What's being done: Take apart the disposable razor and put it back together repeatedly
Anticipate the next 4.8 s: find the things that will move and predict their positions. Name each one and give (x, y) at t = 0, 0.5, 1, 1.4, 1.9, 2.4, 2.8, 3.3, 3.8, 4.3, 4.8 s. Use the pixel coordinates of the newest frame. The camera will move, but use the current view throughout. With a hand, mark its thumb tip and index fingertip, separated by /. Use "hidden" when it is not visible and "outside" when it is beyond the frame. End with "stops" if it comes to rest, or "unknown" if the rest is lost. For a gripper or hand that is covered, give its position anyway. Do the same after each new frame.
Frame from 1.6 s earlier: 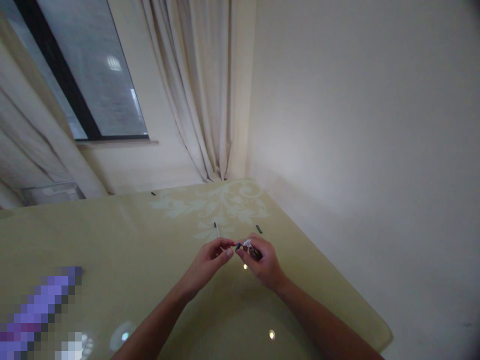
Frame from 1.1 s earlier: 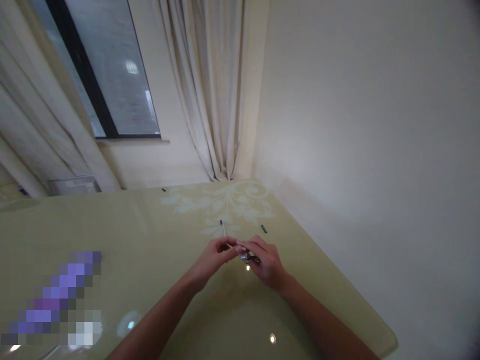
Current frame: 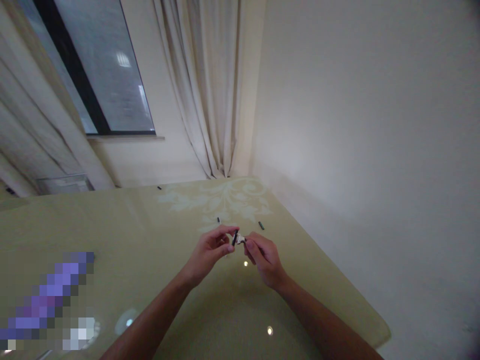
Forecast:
silver and black razor handle: (245, 241) (244, 241) (243, 244) (243, 242) (243, 241) (278, 220) (273, 220) (275, 225) (277, 229) stops
razor blade cartridge: (235, 239) (234, 239) (234, 242) (234, 241) (233, 238) (269, 215) stops
razor blade cartridge: (261, 225) (261, 225) (261, 225) (261, 225) (261, 225) (261, 225) (261, 225) (260, 226) (252, 227) (244, 247) (233, 237)
white toothbrush with dark bristles: (220, 224) (220, 224) (220, 224) (220, 224) (220, 224) (220, 224) (239, 235) (301, 214) (285, 214) (259, 214) (251, 216)
left hand: (237, 247)/(237, 231) (237, 247)/(238, 232) (238, 250)/(239, 233) (237, 251)/(236, 235) (234, 245)/(234, 228) (227, 243)/(217, 252) (225, 242)/(222, 252) (262, 229)/(258, 223) (256, 231)/(249, 222) (244, 252)/(241, 249) (234, 244)/(234, 233)
right hand: (247, 241)/(246, 257) (246, 242)/(243, 256) (244, 244)/(242, 259) (245, 242)/(245, 258) (242, 242)/(243, 241) (274, 218)/(274, 224) (268, 215)/(274, 222) (278, 208)/(272, 220) (254, 222)/(255, 232) (242, 242)/(246, 248) (252, 228)/(251, 248)

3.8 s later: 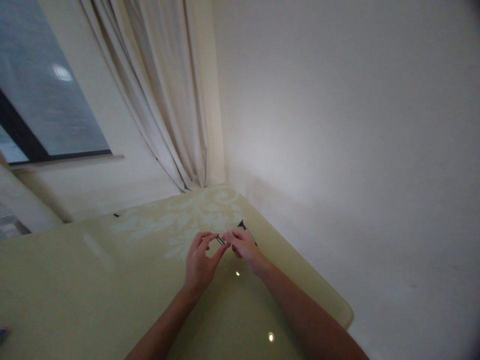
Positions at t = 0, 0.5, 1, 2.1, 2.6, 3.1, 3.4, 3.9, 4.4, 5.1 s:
razor blade cartridge: (221, 240) (211, 265) (199, 256) (190, 255) (188, 253) (189, 250) (190, 248) (189, 248) (190, 252) (188, 253)
white toothbrush with dark bristles: (218, 231) (162, 246) (156, 250) (144, 267) (124, 273) (124, 273) (122, 276) (116, 281) (116, 276) (129, 269)
left hand: (225, 243)/(219, 235) (212, 270)/(210, 267) (201, 263)/(201, 250) (192, 259)/(194, 247) (190, 256)/(193, 244) (190, 256)/(194, 244) (191, 255)/(194, 244) (190, 254)/(193, 243) (190, 256)/(192, 243) (192, 259)/(192, 244)
right hand: (222, 234)/(226, 243) (209, 259)/(216, 264) (218, 242)/(220, 263) (210, 253)/(206, 266) (207, 259)/(200, 264) (206, 258)/(197, 259) (205, 258)/(197, 259) (205, 258)/(197, 262) (206, 256)/(198, 261) (210, 251)/(200, 255)

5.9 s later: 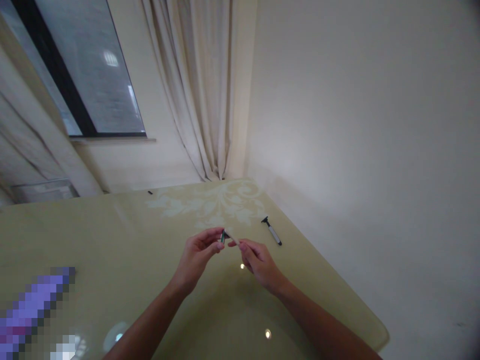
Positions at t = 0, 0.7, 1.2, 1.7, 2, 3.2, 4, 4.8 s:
white toothbrush with dark bristles: (239, 244) (237, 249) (237, 249) (235, 252) (238, 249) (236, 254) (243, 243) (240, 246)

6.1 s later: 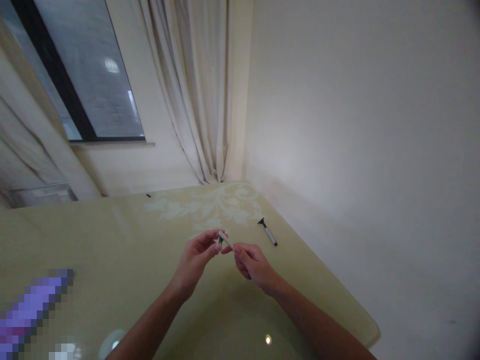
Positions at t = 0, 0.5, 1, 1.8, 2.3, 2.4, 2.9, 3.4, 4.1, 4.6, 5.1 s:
razor blade cartridge: (221, 240) (221, 240) (217, 236) (216, 236) (216, 237) (217, 237) (219, 236) (227, 238) (247, 235) stops
white toothbrush with dark bristles: (233, 249) (234, 247) (227, 253) (232, 248) (229, 253) (232, 247) (232, 247) (284, 218) (286, 227) (279, 228) (279, 228)
left hand: (223, 243)/(223, 233) (224, 244)/(225, 235) (219, 237)/(221, 229) (217, 240)/(219, 231) (218, 240)/(221, 230) (219, 241)/(220, 231) (220, 240)/(220, 231) (230, 243)/(226, 233) (248, 238)/(246, 232) stops
right hand: (235, 245)/(222, 253) (235, 244)/(223, 251) (234, 244)/(222, 250) (233, 243)/(221, 250) (233, 244)/(221, 252) (233, 243)/(222, 250) (233, 243)/(222, 250) (273, 216)/(270, 222) (279, 228)/(276, 225) (275, 227)/(275, 224) (267, 228)/(271, 233)

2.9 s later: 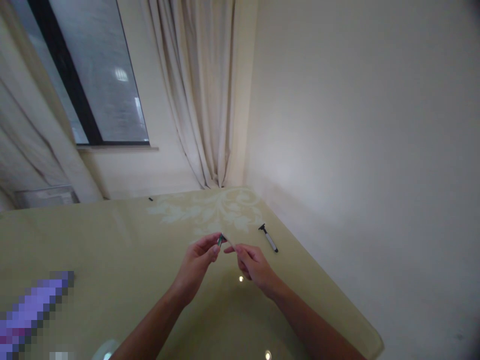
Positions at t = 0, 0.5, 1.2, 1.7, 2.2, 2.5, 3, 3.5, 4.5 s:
silver and black razor handle: (269, 240) (269, 240) (269, 240) (269, 240) (268, 236) (267, 235) (210, 241) (193, 251) (193, 251)
razor blade cartridge: (262, 227) (262, 227) (262, 227) (262, 227) (261, 227) (261, 225) (207, 232) (192, 235) (192, 235)
razor blade cartridge: (220, 241) (228, 244) (248, 241) (249, 241) (250, 241) (227, 246) (194, 248) (179, 249) (178, 250)
white toothbrush with dark bristles: (235, 249) (285, 224) (287, 233) (280, 234) (280, 234) (280, 234) (280, 234) (280, 234) (207, 245)
left hand: (221, 245)/(221, 236) (231, 249)/(227, 239) (248, 244)/(246, 238) (248, 246)/(247, 238) (251, 246)/(248, 239) (225, 251)/(225, 243) (192, 252)/(194, 243) (175, 254)/(179, 246) (196, 254)/(192, 260)
right hand: (234, 248)/(222, 256) (273, 223)/(270, 229) (279, 235)/(276, 232) (276, 233)/(275, 231) (268, 235)/(271, 239) (268, 234)/(270, 240) (212, 241)/(214, 243) (219, 234)/(224, 234) (213, 248)/(210, 240)

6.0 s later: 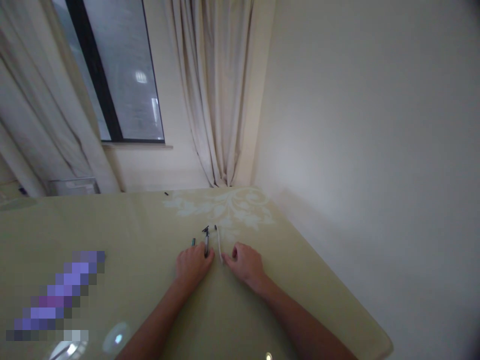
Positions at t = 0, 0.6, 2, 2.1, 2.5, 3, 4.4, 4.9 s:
silver and black razor handle: (207, 242) (207, 242) (207, 242) (207, 242) (207, 242) (240, 244) (238, 253) (270, 237)
razor blade cartridge: (205, 228) (205, 228) (205, 228) (205, 228) (206, 228) (242, 224) (228, 242) (233, 243)
left hand: (211, 249)/(204, 255) (210, 248)/(204, 258) (191, 245)/(192, 237) (194, 244)/(194, 237) (209, 248)/(205, 255) (240, 255)/(237, 259) (231, 251)/(230, 240) (235, 252)/(232, 238)
right hand: (225, 255)/(234, 257) (218, 263)/(224, 265) (221, 265)/(225, 266) (222, 265)/(225, 266) (219, 266)/(225, 266) (242, 232)/(235, 238) (233, 247)/(234, 259) (269, 220)/(265, 236)

